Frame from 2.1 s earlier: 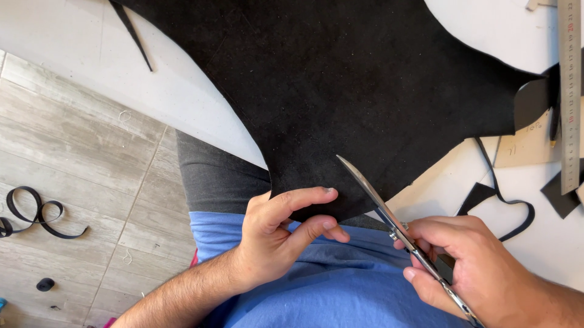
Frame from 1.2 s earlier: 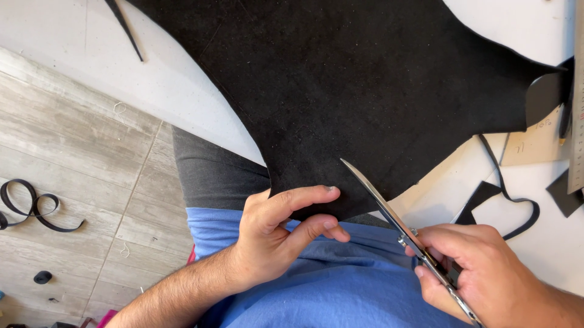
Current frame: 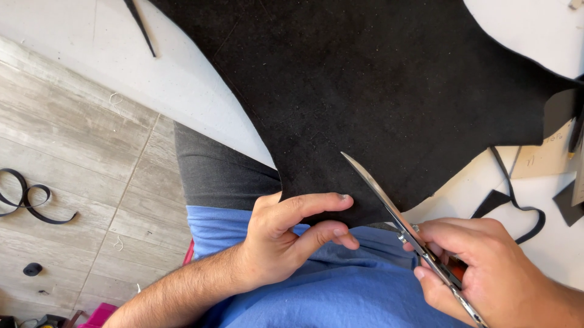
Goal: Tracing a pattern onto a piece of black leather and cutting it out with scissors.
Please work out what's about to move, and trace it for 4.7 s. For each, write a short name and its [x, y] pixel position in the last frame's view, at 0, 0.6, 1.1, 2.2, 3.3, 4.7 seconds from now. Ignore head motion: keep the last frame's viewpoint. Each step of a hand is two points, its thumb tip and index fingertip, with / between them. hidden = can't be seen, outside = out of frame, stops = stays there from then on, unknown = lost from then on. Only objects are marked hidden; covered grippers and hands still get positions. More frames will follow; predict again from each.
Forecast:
metal scissors: [409, 234] [408, 234] [401, 225] [405, 230] [399, 225] [389, 213]
large black leather sheet: [370, 96] [367, 95] [364, 93] [348, 96] [336, 95] [321, 93]
left hand: [345, 226]/[349, 202] [345, 227]/[348, 201] [345, 229]/[350, 204] [321, 220]/[311, 177] [326, 202]/[313, 185] [324, 208]/[311, 187]
right hand: [419, 266]/[412, 257] [417, 268]/[409, 258] [408, 259]/[401, 245] [409, 258]/[407, 252] [411, 256]/[415, 256] [404, 253]/[389, 235]

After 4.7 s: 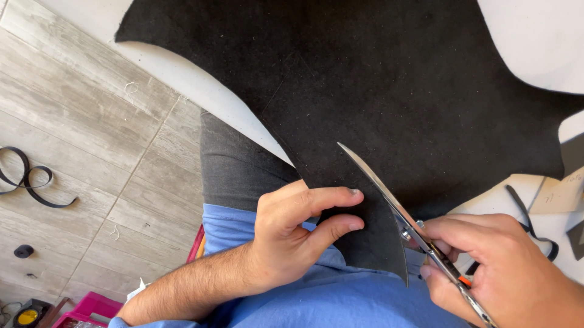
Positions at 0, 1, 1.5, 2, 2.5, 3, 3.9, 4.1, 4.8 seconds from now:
metal scissors: [413, 230] [409, 222] [424, 256] [544, 241] outside outside [413, 299] [407, 295] [415, 295]
large black leather sheet: [365, 109] [361, 106] [357, 108] [397, 128] [434, 177] [442, 191] [425, 195] [424, 196] [438, 215]
left hand: [361, 220]/[353, 199] [361, 221]/[357, 199] [360, 224]/[352, 203] [391, 255]/[400, 224] [414, 286]/[405, 288] [421, 268]/[387, 286] [425, 276]/[421, 265] [423, 274]/[420, 263] [435, 274]/[414, 307]
right hand: [426, 269]/[412, 250] [424, 259]/[407, 240] [431, 289]/[421, 261] [516, 269]/[527, 270] outside outside [401, 324]/[397, 314] [396, 319]/[396, 313] [404, 326]/[401, 317]

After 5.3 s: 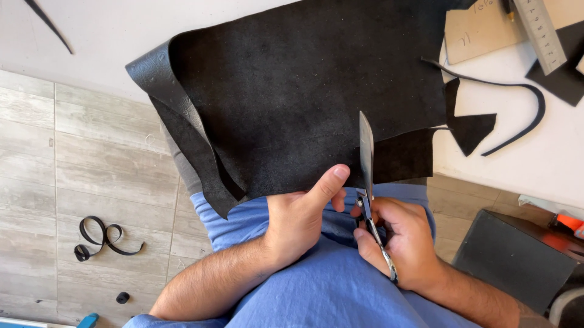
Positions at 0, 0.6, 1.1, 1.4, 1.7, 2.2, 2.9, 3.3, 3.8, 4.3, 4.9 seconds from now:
metal scissors: [368, 200] [364, 205] [364, 205] [362, 202] [362, 200] [363, 200] [375, 176] [386, 203] [392, 235] [421, 222] [394, 218]
large black leather sheet: [301, 102] [296, 104] [295, 106] [293, 103] [292, 102] [293, 100] [287, 88] [264, 28] [237, 33] stops
small black leather cutout: hidden hidden hidden hidden hidden hidden [419, 113] [419, 113] [419, 113] [413, 123] [345, 108]
left hand: [343, 167]/[335, 202] [336, 165]/[326, 192] [332, 172]/[330, 185] [333, 169]/[332, 171] [333, 170]/[331, 171] [335, 168]/[334, 169] [344, 192]/[342, 134] [302, 74]/[338, 62] [256, 161]/[182, 129] [362, 88]/[386, 100] [325, 140]/[311, 66]
right hand: [360, 230]/[357, 219] [359, 230]/[357, 227] [359, 235]/[355, 226] [354, 231]/[350, 218] [353, 227]/[349, 215] [356, 227]/[353, 220] [372, 211]/[365, 193] [386, 235]/[374, 218] [391, 263]/[384, 250] [402, 250]/[391, 218] [378, 243]/[367, 213]

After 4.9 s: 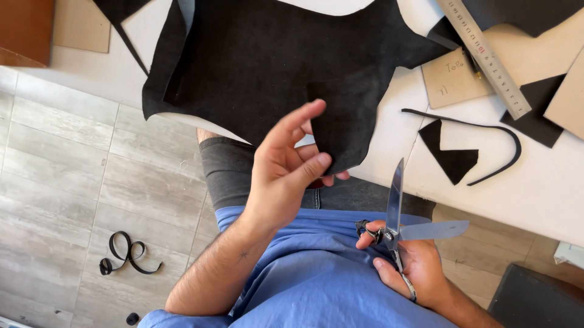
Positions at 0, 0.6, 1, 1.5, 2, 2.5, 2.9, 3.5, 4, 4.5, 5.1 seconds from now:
metal scissors: [391, 235] [369, 228] [369, 220] [363, 221] [361, 219] [364, 222] [367, 226] [366, 227] [364, 222] stops
small black leather cutout: [343, 132] [333, 133] [327, 139] [333, 158] [330, 156] [330, 155] [331, 154] [330, 156] [329, 156] [329, 159] [331, 161]
left hand: [327, 155]/[319, 103] [338, 180]/[320, 125] [329, 179]/[313, 127] [346, 186]/[320, 134] [347, 183]/[312, 130] [349, 186]/[311, 128] [351, 188]/[311, 128] [350, 189]/[309, 127] [338, 176]/[308, 126] [341, 179]/[313, 128] [343, 180]/[313, 128]
right hand: [377, 258]/[368, 229] [359, 253]/[353, 232] [360, 245]/[353, 225] [353, 246]/[347, 225] [353, 240]/[347, 222] [355, 240]/[352, 230] [359, 241]/[359, 237] [359, 242]/[356, 237] [355, 239]/[352, 231] [354, 234]/[352, 223] [360, 239]/[360, 237]

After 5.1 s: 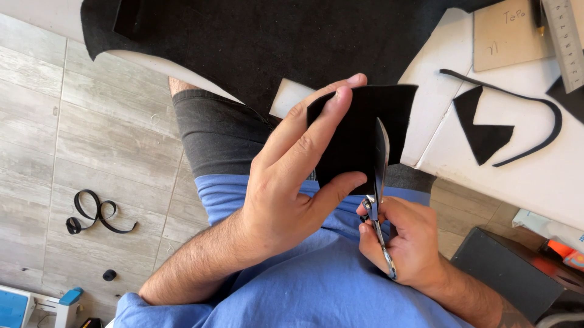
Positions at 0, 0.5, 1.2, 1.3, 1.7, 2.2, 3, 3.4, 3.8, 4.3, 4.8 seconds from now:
metal scissors: [375, 202] [371, 208] [377, 196] [377, 196] [377, 196] [372, 202] [378, 189] [378, 192] [376, 193] [380, 188] [381, 188]
small black leather cutout: [358, 138] [352, 143] [354, 148] [354, 148] [355, 149] [352, 161] [350, 175] [351, 176] [350, 180] [351, 187] [356, 184]
left hand: [368, 162]/[343, 91] [354, 150]/[331, 83] [357, 154]/[340, 97] [359, 155]/[342, 98] [361, 155]/[341, 99] [355, 143]/[307, 64] [357, 154]/[326, 80] [356, 154]/[328, 79] [357, 157]/[328, 83] [363, 164]/[334, 84] [361, 161]/[344, 98]
right hand: [365, 222]/[365, 220] [356, 225]/[363, 228] [359, 211]/[386, 225] [360, 211]/[383, 226] [364, 218]/[372, 224] [361, 221]/[373, 228] [358, 217]/[381, 223] [363, 219]/[381, 228] [361, 219]/[379, 230] [359, 214]/[380, 222] [365, 216]/[384, 226]

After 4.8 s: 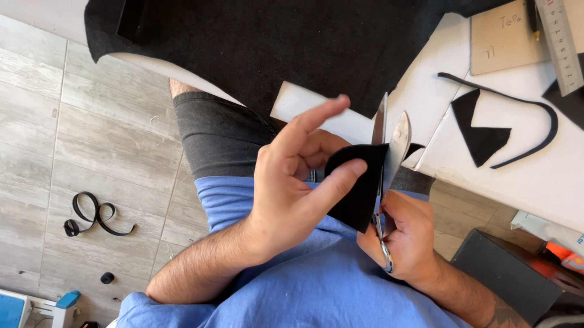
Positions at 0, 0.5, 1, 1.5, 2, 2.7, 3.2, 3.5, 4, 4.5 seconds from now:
metal scissors: [381, 190] [379, 192] [374, 211] [371, 212] [371, 212] [372, 213] [374, 214] [373, 216] [373, 212] [373, 211]
small black leather cutout: [356, 186] [353, 176] [335, 195] [332, 199] [334, 199] [332, 199] [331, 199] [330, 202] [335, 210] [335, 211]
left hand: [361, 163]/[344, 101] [344, 144]/[326, 176] [346, 166]/[301, 186] [348, 172]/[305, 187] [349, 171]/[307, 188] [347, 170]/[303, 187] [349, 170]/[304, 187] [350, 174]/[304, 189] [355, 179]/[313, 195] [355, 180]/[315, 194]
right hand: [365, 218]/[383, 228] [361, 217]/[363, 218] [366, 243]/[361, 226] [365, 240]/[360, 225] [364, 238]/[360, 224] [369, 236]/[371, 235] [371, 237]/[377, 240] [366, 240]/[371, 243] [365, 235]/[364, 229] [368, 233]/[364, 228]

